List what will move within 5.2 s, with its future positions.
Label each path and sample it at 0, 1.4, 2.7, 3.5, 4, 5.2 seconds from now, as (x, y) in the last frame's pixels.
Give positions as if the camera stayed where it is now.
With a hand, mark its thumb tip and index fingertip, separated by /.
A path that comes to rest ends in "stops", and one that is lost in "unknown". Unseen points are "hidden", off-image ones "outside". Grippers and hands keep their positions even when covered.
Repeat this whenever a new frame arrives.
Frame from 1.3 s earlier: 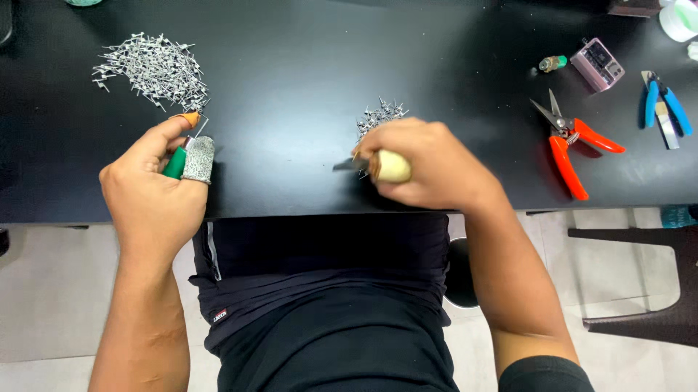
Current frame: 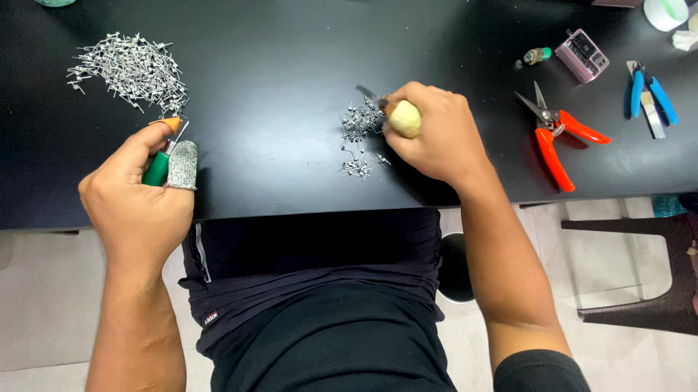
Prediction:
yellow-handled scraping tool: (398, 113) (424, 237) (374, 276) stops
green-handled holder tool: (159, 166) (345, 274) hidden hidden (299, 255) (301, 260)
left hand: (180, 148)/(175, 124) (357, 270)/(369, 253) (315, 245)/(338, 225) (323, 251)/(340, 233) (337, 254)/(348, 233) (325, 252)/(332, 232)
right hand: (391, 129)/(390, 111) (383, 253)/(397, 232) (362, 287)/(361, 243) (360, 290)/(359, 249) (359, 291)/(357, 249) (363, 297)/(358, 251)

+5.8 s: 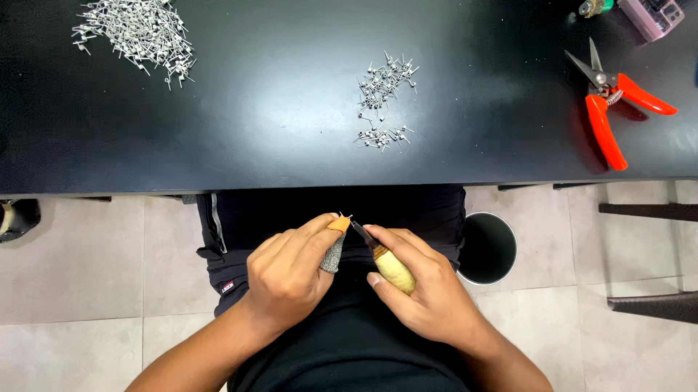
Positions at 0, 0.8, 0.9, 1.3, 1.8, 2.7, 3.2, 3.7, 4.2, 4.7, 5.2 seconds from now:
yellow-handled scraping tool: (385, 259) (384, 259) (383, 259) (379, 261) (378, 262) (394, 311) (459, 231) (423, 121) (508, 114) (442, 223) (385, 255)
green-handled holder tool: hidden hidden hidden (329, 261) hidden hidden hidden (137, 109) (239, 194) (278, 216) (308, 233)
small metal pin piece: (347, 217) (344, 218) (344, 219) (344, 220) (341, 249) (333, 333) hidden hidden hidden hidden hidden
left hand: (322, 234)/(339, 227) (317, 237)/(338, 228) (319, 239)/(339, 227) (339, 228)/(345, 227) (340, 229)/(339, 221) (326, 324)/(323, 333) (273, 214)/(252, 210) (150, 84)/(125, 37) (257, 174)/(260, 151) (352, 243)/(379, 233) (342, 228)/(347, 201)
right hand: (372, 275)/(366, 228) (370, 274)/(363, 228) (370, 274)/(362, 228) (371, 275)/(360, 233) (378, 266)/(365, 226) (392, 306)/(363, 306) (437, 217)/(438, 207) (414, 134)/(413, 118) (442, 129)/(464, 107) (395, 234)/(411, 216) (367, 267)/(370, 215)

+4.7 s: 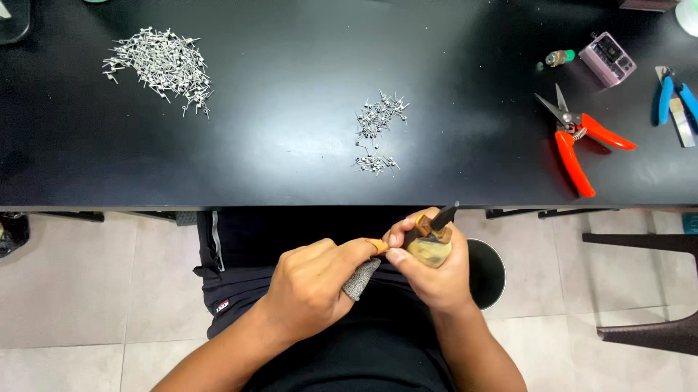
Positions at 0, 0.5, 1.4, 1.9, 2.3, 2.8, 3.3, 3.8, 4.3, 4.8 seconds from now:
yellow-handled scraping tool: (432, 238) (380, 268) (378, 271) (375, 270) (375, 272) (376, 274) (375, 274) (381, 273) (378, 274) (371, 276)
green-handled holder tool: (282, 229) (308, 246) hidden hidden (306, 246) (311, 251) (311, 254) (314, 258) (318, 263) hidden
small metal pin piece: hidden (344, 220) (349, 225) (348, 225) (345, 225) (349, 232) (350, 235) (345, 230) (343, 237) hidden
left hand: (350, 255)/(375, 245) (340, 242)/(346, 217) (339, 240)/(349, 229) (333, 241)/(348, 230) (327, 247)/(347, 223) (322, 256)/(349, 229) (326, 257)/(349, 230) (334, 245)/(339, 232) (331, 250)/(334, 235) (336, 254)/(337, 244)
right hand: (389, 249)/(404, 233) (363, 280)/(366, 231) (367, 278)/(366, 236) (364, 280)/(363, 238) (363, 284)/(362, 240) (363, 288)/(360, 244) (362, 289)/(360, 246) (368, 287)/(363, 244) (367, 286)/(361, 245) (368, 285)/(357, 248)

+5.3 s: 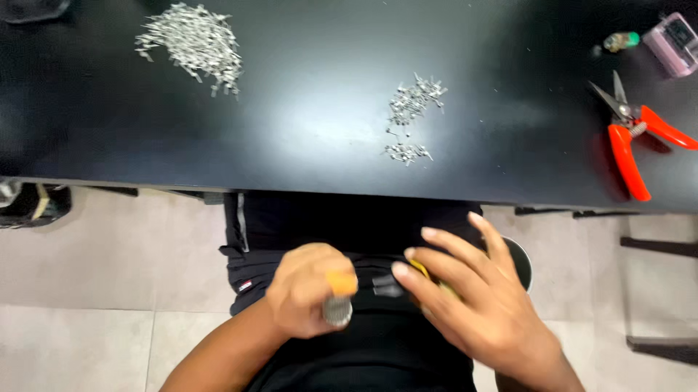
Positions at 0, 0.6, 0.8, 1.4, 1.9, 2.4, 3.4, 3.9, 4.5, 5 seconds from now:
yellow-handled scraping tool: (428, 283) (405, 318) (402, 314) (510, 150) (450, 127) (501, 195) (403, 262) (402, 260) stops
green-handled holder tool: hidden hidden hidden (194, 113) (271, 187) (294, 204) (335, 234) stops
left hand: (348, 304)/(348, 280) (339, 322)/(336, 327) (341, 318)/(336, 318) (224, 92)/(201, 65) (308, 179)/(294, 143) (391, 239)/(401, 224) (367, 232)/(377, 210) (366, 230)/(376, 210) (346, 228)/(367, 208) (357, 229)/(374, 219)
right hand: (415, 285)/(401, 269) (407, 308)/(380, 304) (401, 307)/(380, 298) (461, 170)/(483, 137) (430, 147)/(436, 130) (438, 208)/(465, 183) (383, 276)/(389, 229) stops

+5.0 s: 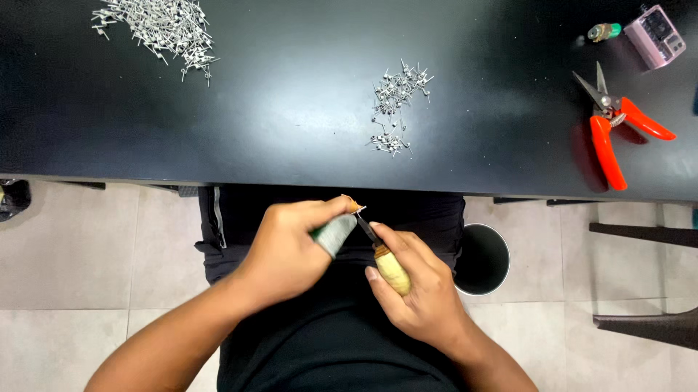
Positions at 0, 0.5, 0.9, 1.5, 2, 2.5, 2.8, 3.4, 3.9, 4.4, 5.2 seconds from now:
yellow-handled scraping tool: (386, 259) (385, 261) (381, 266) (511, 125) (510, 130) (510, 130) (510, 130) (510, 130) (510, 130) (508, 127) (427, 136)
green-handled holder tool: (316, 233) (319, 229) (318, 230) (332, 230) (346, 231) (360, 236) (360, 235) (363, 225) (217, 130) (153, 92) (327, 206)
red-handled snips: (612, 117) (612, 117) (612, 117) (612, 117) (672, 139) (392, 239) (391, 238) (390, 229) (614, 130) (589, 111) (589, 111)
left hand: (342, 225)/(360, 214) (339, 232)/(360, 210) (332, 234)/(359, 210) (357, 219)/(357, 203) (353, 184)/(353, 189) (367, 192)/(364, 196) (367, 194)/(363, 193) (367, 180)/(367, 184) (260, 115)/(252, 88) (190, 64)/(179, 48) (357, 212)/(355, 178)
right hand: (371, 269)/(375, 225) (370, 276)/(372, 229) (370, 279)/(371, 232) (496, 136)/(521, 87) (649, 158)/(683, 107) (387, 272)/(403, 205) (385, 271)/(400, 207) (391, 260)/(402, 202) (595, 151)/(635, 107) (516, 141)/(523, 92) (418, 149)/(415, 131)

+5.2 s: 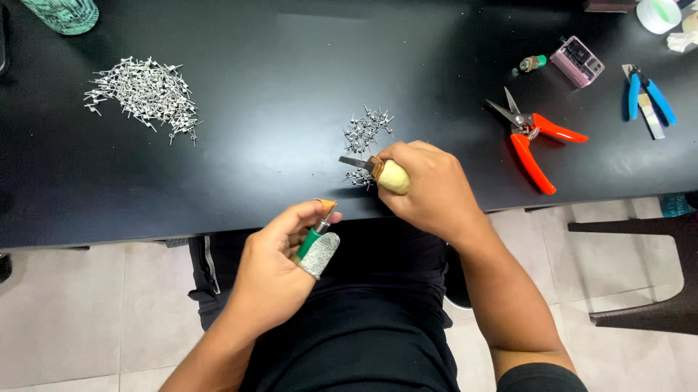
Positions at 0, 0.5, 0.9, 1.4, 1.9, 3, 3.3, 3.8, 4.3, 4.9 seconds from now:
yellow-handled scraping tool: (384, 172) (437, 242) (416, 256) (371, 280) (369, 278) (359, 282) (360, 282) (358, 284) (354, 300) (420, 173)
green-handled holder tool: (310, 241) (307, 248) (304, 254) (302, 261) (309, 262) (296, 263) (294, 260) (300, 261) (297, 256) (195, 199)
small metal pin piece: hidden hidden hidden (337, 231) (340, 233) (339, 238) (341, 237) (340, 242) (337, 240) (235, 164)
left hand: (337, 243)/(331, 212) (350, 258)/(373, 249) (349, 265)/(364, 246) (333, 254)/(339, 229) (325, 252)/(337, 231) (324, 258)/(338, 235) (325, 258)/(340, 238) (305, 266)/(338, 237) (311, 258)/(338, 236) (223, 189)/(231, 164)
right hand: (385, 179)/(380, 164) (395, 249)/(411, 229) (379, 260)/(394, 229) (357, 292)/(357, 247) (358, 289)/(357, 245) (354, 292)/(351, 251) (354, 293)/(351, 251) (350, 299)/(347, 253) (349, 318)/(342, 271) (399, 184)/(408, 154)

